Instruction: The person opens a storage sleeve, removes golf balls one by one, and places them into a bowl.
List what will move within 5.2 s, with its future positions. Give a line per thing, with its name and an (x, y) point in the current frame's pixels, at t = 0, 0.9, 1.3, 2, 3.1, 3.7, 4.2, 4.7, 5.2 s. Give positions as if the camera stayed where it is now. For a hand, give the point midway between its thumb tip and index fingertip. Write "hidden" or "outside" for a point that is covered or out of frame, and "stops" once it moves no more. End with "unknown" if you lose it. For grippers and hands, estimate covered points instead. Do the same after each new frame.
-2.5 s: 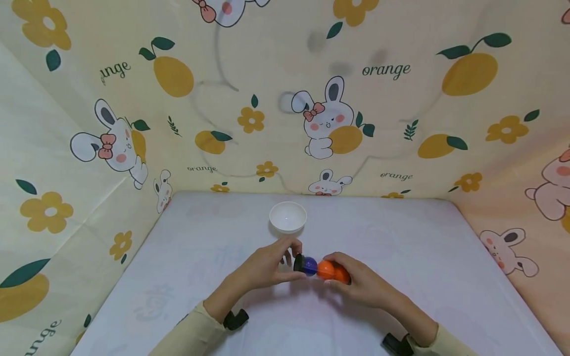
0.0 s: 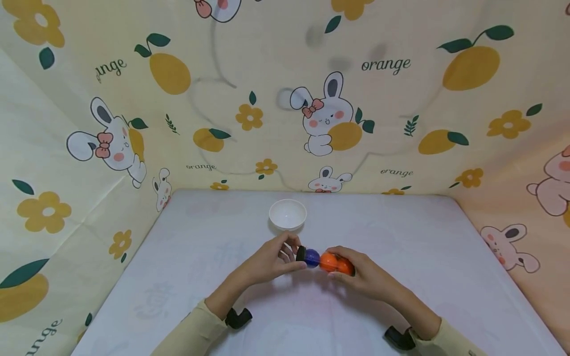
black round cap: (301, 254) (302, 252) (301, 252) (300, 253) (300, 255) (292, 250) (286, 248) (284, 253) (283, 264)
left hand: (308, 256) (312, 253) (309, 255) (308, 255) (307, 256) (298, 251) (293, 249) (290, 254) (289, 263)

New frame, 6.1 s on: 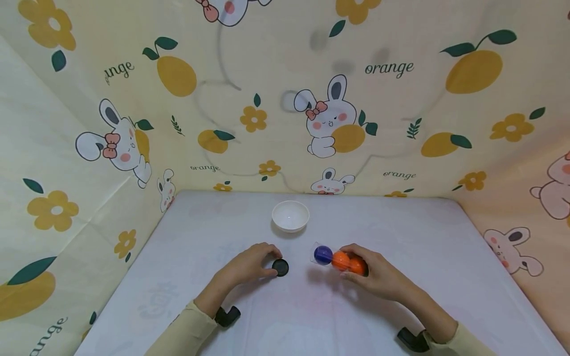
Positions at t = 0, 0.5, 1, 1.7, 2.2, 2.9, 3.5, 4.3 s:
blue golf ball: (323, 255) (325, 254) (324, 255) (319, 259) (317, 258) (316, 255) (309, 254) (304, 254)
orange golf ball: (341, 260) (342, 259) (342, 259) (337, 261) (335, 259) (335, 256) (329, 255) (322, 256)
orange golf ball: (357, 265) (359, 264) (359, 263) (355, 264) (353, 262) (353, 258) (347, 256) (342, 257)
left hand: (284, 265) (296, 256) (309, 252) (316, 257) (315, 256) (314, 254) stops

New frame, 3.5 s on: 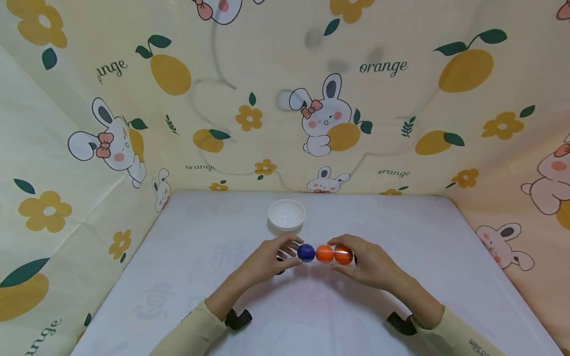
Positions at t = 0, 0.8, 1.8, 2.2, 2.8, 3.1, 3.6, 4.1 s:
blue golf ball: (305, 252) (300, 253) (284, 231) (281, 220) (286, 221) (290, 212) stops
left hand: (308, 253) (306, 253) (290, 233) (287, 221) (288, 219) (288, 223) (290, 233) (294, 241)

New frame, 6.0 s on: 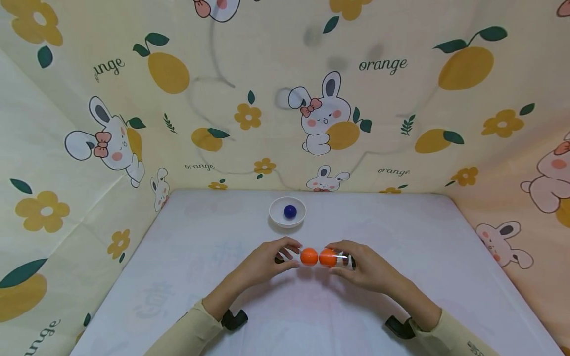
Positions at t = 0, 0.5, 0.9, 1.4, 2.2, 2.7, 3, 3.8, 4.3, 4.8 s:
orange golf ball: (309, 257) (301, 256) (299, 256) (295, 254) (285, 239) (282, 227) (281, 222) (282, 216) stops
orange golf ball: (328, 258) (318, 258) (317, 257) (315, 257) stops
left hand: (306, 256) (306, 257) (305, 256) (301, 255) (291, 240) (288, 228) (287, 223) (288, 216) (287, 222) (289, 232)

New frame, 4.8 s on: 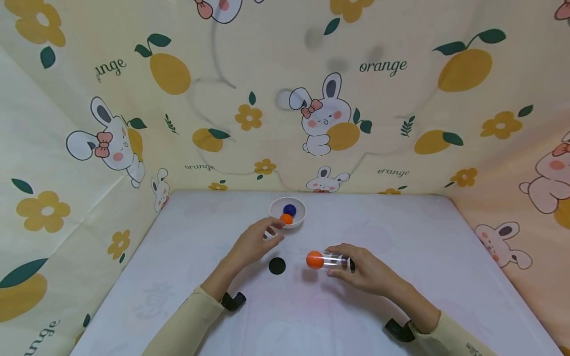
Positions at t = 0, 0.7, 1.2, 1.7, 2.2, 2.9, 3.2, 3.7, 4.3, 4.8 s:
orange golf ball: (314, 260) (316, 257) (316, 256) (317, 255) (302, 254) (297, 251) (293, 245) (287, 230) (288, 220) (291, 214)
left hand: (289, 232) (298, 249) (305, 255) (307, 255) (308, 255) (303, 253) (299, 247) (294, 231) (294, 221) (297, 215)
right hand: (331, 262) (332, 260) (332, 259) (333, 258) (332, 258) (334, 259) (336, 261) (339, 262) stops

